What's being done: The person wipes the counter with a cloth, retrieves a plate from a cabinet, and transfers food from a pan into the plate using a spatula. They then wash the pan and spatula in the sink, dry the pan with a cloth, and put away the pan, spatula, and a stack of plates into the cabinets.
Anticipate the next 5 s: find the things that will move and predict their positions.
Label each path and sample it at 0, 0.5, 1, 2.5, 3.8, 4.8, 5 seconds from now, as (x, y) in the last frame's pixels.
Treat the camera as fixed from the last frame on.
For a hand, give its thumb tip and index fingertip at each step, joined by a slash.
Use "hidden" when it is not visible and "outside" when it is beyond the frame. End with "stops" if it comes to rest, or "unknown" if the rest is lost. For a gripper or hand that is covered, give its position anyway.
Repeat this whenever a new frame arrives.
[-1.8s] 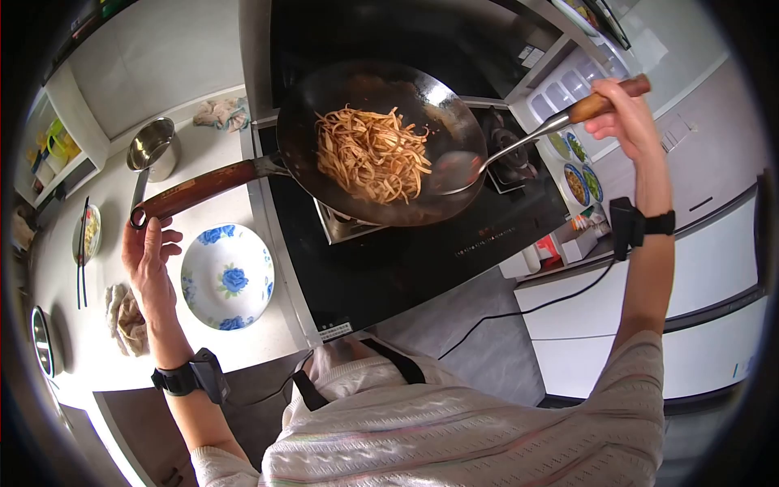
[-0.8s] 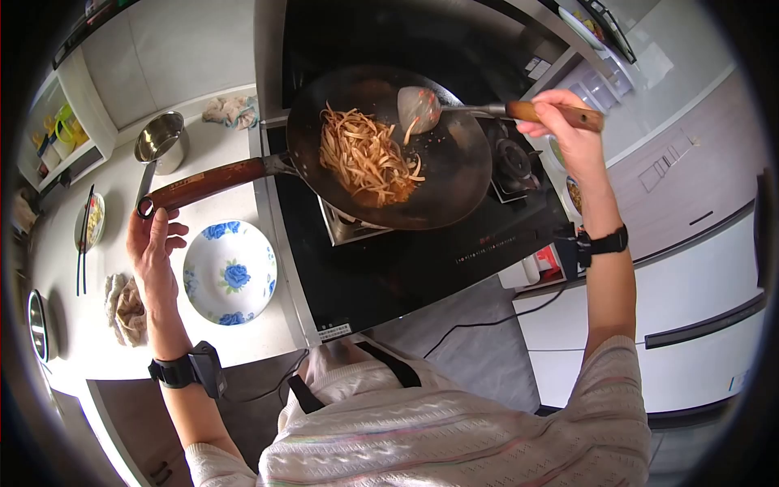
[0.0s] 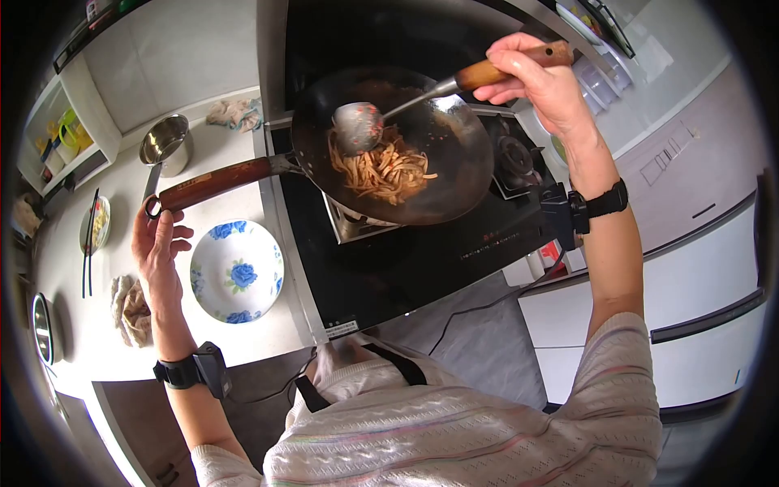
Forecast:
metal spatula with wooden handle: (444, 88) (508, 162) (492, 167) (520, 157) (425, 224) stops
white plate with blue flowers: (236, 272) (236, 272) (238, 274) (255, 309) (139, 439) (96, 271) (99, 269)
small steel saucepan: (166, 145) (166, 145) (166, 145) (166, 145) (166, 145) (134, 178) (131, 186)
stir-fried food strips: (383, 168) (371, 159) stops
left hand: (164, 214)/(162, 198) (189, 297)/(182, 288) (221, 306)/(223, 296) (237, 340)/(238, 327) (159, 459)/(156, 450) (101, 288)/(107, 281) (103, 285)/(109, 278)
right hand: (503, 54)/(492, 57) (577, 161)/(563, 158) (559, 175)/(550, 170) (572, 171)/(565, 162) (413, 326)/(410, 322) (147, 239)/(152, 243) (151, 253)/(157, 253)

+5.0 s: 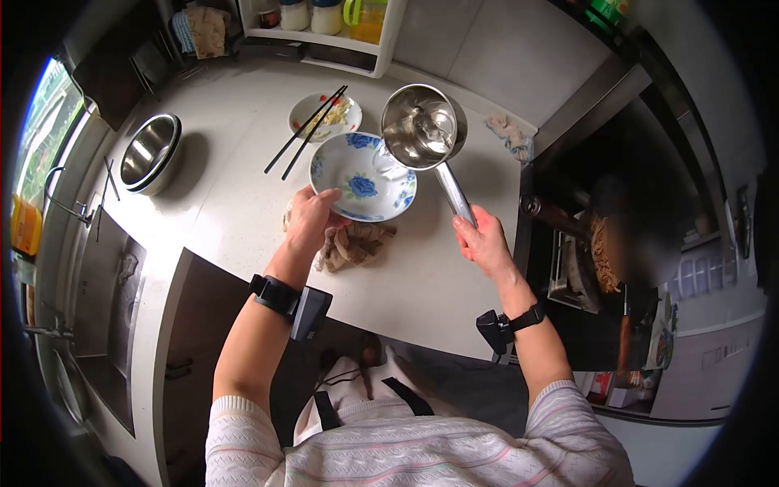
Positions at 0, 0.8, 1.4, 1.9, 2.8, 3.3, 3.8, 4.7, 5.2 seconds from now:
metal spatula with wooden handle: (626, 321) (626, 321) (626, 321) (626, 321) (687, 310) (676, 280) (676, 292) (655, 313) (665, 314)
white plate with blue flowers: (363, 178) (248, 238) (147, 299) (403, 339) (489, 328) (490, 322) (505, 322) (603, 293) (639, 259)
small steel saucepan: (422, 127) (412, 105) stops
stir-fried food strips: (604, 256) (604, 256) (604, 256) (604, 256) (602, 261) (599, 245) (603, 253) (599, 240) (619, 243)
left hand: (336, 190)/(341, 187) (214, 262)/(227, 254) (152, 334)/(158, 323) (370, 363)/(373, 349) (466, 345)/(466, 337) (466, 337)/(467, 328) (484, 335)/(483, 326) (604, 288)/(586, 280) (644, 243)/(623, 253)
right hand: (455, 218)/(454, 219) (429, 154)/(416, 162) (518, 368)/(512, 360) (610, 364)/(628, 347) (715, 320)/(711, 318) (700, 302)/(697, 298) (704, 315)/(700, 310) (682, 341)/(676, 336) (692, 345)/(687, 340)

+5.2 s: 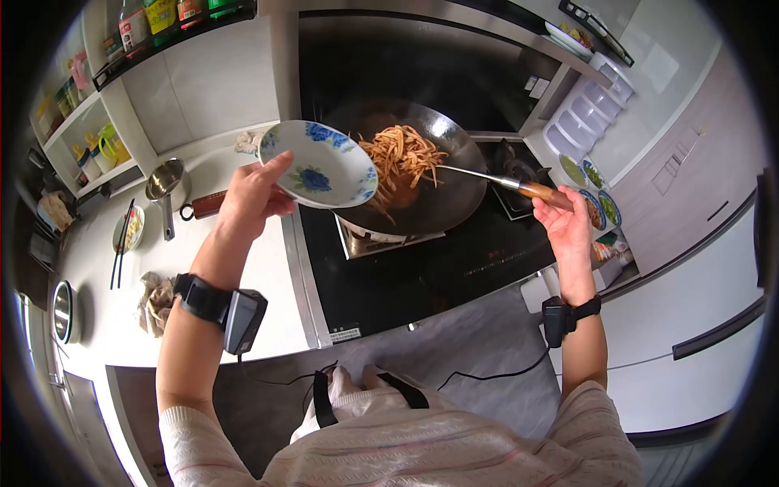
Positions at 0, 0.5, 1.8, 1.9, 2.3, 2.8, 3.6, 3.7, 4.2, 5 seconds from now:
metal spatula with wooden handle: (502, 181) (510, 146) (470, 148) (459, 149) (485, 161) (473, 172) (504, 164) (528, 143) (421, 140) (458, 164)
white plate with blue flowers: (318, 166) (354, 150) (357, 145) (361, 146) (342, 137) (344, 140) (331, 144) (335, 139) (270, 184) (279, 260)
stir-fried food strips: (399, 155) (383, 113) (370, 149) (372, 150) (352, 139) (352, 140) (336, 146) (340, 142) (263, 189) (273, 269)
left hand: (287, 151)/(293, 177) (334, 130)/(337, 155) (329, 140)/(339, 156) (330, 141)/(340, 156) (316, 137)/(325, 150) (323, 135)/(330, 149) (316, 135)/(323, 148) (302, 138)/(312, 150) (236, 210)/(232, 191) (223, 272)/(236, 259)
right hand: (572, 187)/(561, 186) (601, 161)/(585, 157) (552, 232)/(551, 222) (541, 233)/(539, 226) (566, 245)/(564, 235) (568, 263)/(574, 243) (626, 222)/(618, 202) (638, 209)/(629, 191) (471, 164)/(468, 157) (518, 144)/(509, 148)

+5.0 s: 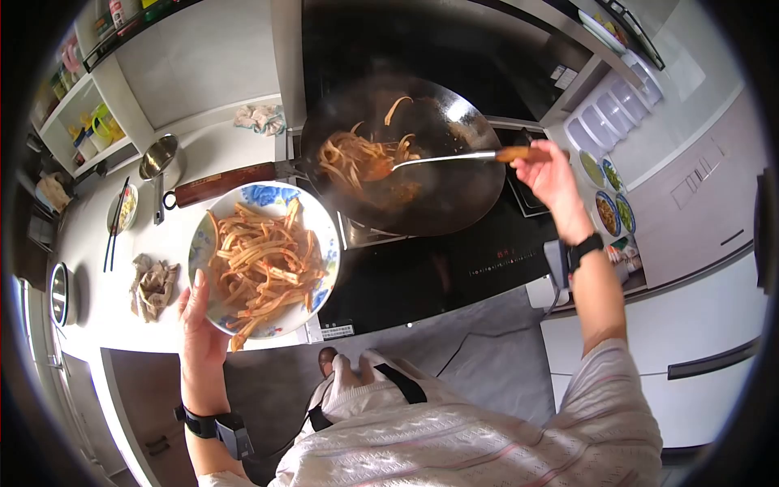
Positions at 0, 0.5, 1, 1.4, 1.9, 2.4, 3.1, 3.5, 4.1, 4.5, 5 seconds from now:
metal spatula with wooden handle: (475, 155) (508, 137) (530, 88) (551, 113) (584, 110) (468, 104) (457, 95) (519, 105) (529, 107) (526, 103) (475, 113)
white plate with blue flowers: (263, 261) (291, 196) (335, 140) (348, 141) (359, 143) (261, 209) (254, 284) (278, 285) (257, 295) stops
stir-fried food strips: (263, 261) (292, 203) (339, 142) (351, 142) (362, 145) (261, 207) (254, 282) (280, 283) (258, 295) stops
left hand: (199, 275)/(216, 257) (228, 197)/(253, 201) (287, 129)/(303, 148) (303, 134)/(316, 152) (308, 141)/(323, 153) (199, 239)/(210, 212) (202, 300)/(215, 283) (221, 309)/(234, 289) (224, 317)/(231, 310) (271, 366)/(282, 361) (410, 316)/(427, 319)
right hand: (544, 140)/(534, 144) (595, 142)/(581, 140) (655, 102)/(637, 92) (684, 182)/(682, 162) (670, 168)/(663, 153) (507, 112)/(503, 108) (525, 46)/(516, 48) (582, 68)/(570, 68) (596, 84)/(585, 82) (588, 79)/(578, 76) (539, 90)/(530, 85)

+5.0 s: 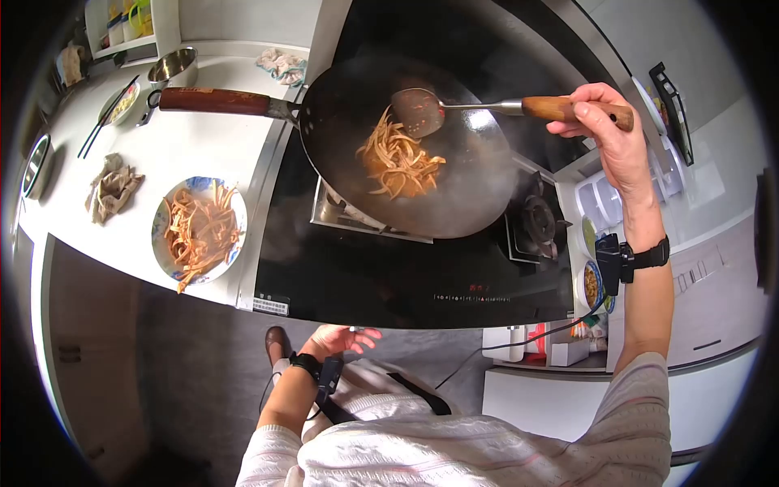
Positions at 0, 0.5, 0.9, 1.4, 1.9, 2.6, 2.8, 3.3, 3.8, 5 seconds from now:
metal spatula with wooden handle: (505, 107) (496, 109) (573, 124) (478, 164) (479, 177) (571, 143) (574, 135) (607, 107) (587, 102) (497, 92)
white plate with blue flowers: (200, 230) (200, 230) (200, 230) (199, 229) (202, 232) (320, 83) (353, 81) (362, 87) (372, 89) (228, 91)
stir-fried food strips: (200, 231) (200, 231) (200, 231) (199, 230) (204, 233) (320, 86) (360, 78) (371, 78) (375, 90) (233, 91)
left hand: (357, 319)/(374, 329) (365, 334)/(357, 337) (153, 291)/(165, 295) (164, 251)/(177, 237) (157, 256)/(173, 237) (261, 80)/(284, 90) (300, 78)/(318, 89) (311, 84)/(330, 91) (315, 86)/(335, 94) (154, 120)/(178, 102)
right hand: (584, 104)/(574, 99) (566, 131)/(558, 122) (642, 106)/(628, 107) (558, 178)/(540, 177) (564, 214)/(544, 209) (661, 209)/(642, 195) (675, 197)/(654, 181) (730, 212)/(720, 184) (689, 259)/(693, 233) (604, 90)/(584, 88)

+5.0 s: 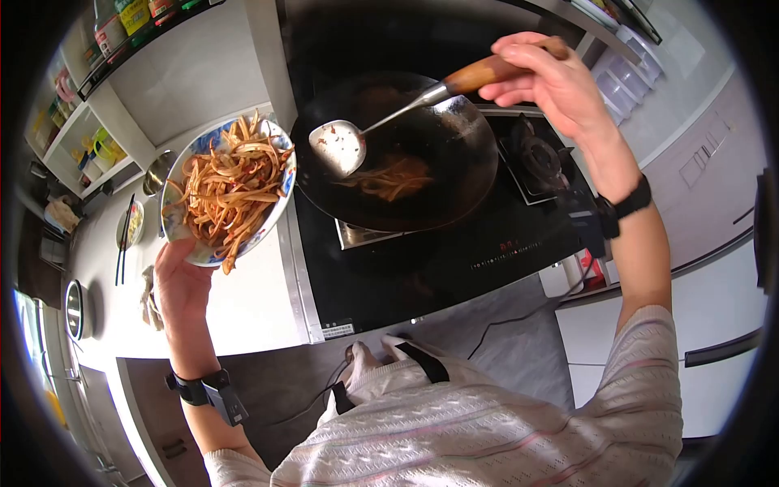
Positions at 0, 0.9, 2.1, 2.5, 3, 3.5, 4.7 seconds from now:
metal spatula with wooden handle: (428, 97) (501, 109) (501, 37) (495, 75) (502, 94) (526, 109) (413, 106)
white plate with blue flowers: (228, 191) (235, 239) (297, 158) (307, 149) (305, 137) (295, 139) (270, 286)
stir-fried food strips: (231, 190) (237, 236) (301, 157) (310, 146) (308, 137) (291, 141) (270, 285)
left hand: (182, 239)/(193, 216) (183, 284)/(188, 252) (253, 184)/(270, 172) (264, 172)/(280, 169) (266, 167)/(282, 164) (263, 169)/(276, 167) (233, 330)/(237, 301)
right hand: (517, 48)/(502, 52) (559, 68)/(551, 75) (676, 59)/(652, 41) (694, 170)/(692, 145) (672, 191)/(676, 188) (690, 166)/(682, 149) (502, 114)/(494, 109)

